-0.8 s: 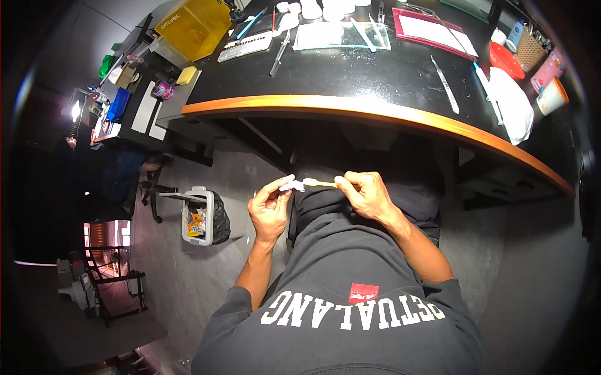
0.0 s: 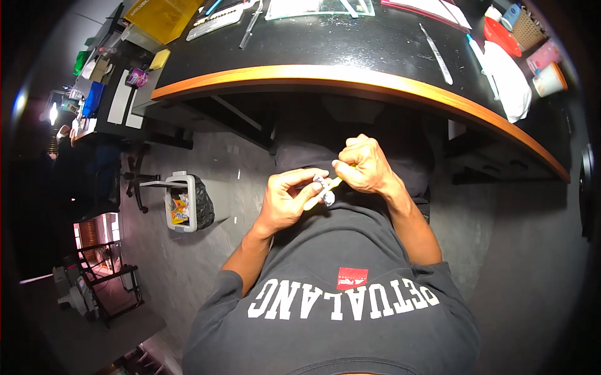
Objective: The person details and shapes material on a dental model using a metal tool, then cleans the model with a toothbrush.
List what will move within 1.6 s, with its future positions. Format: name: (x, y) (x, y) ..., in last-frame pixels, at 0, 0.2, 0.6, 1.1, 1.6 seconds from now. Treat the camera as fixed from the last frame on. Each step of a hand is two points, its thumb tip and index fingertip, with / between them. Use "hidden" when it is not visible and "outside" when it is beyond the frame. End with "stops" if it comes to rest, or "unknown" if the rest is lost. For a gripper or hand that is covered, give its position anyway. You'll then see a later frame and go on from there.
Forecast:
yellow-green toothbrush: (332, 185) (341, 185) (340, 180) (344, 161) (339, 172)
right hand: (338, 163)/(357, 169) (351, 159)/(367, 162) (351, 155)/(363, 159) (360, 139)/(373, 148) (348, 151)/(360, 158)

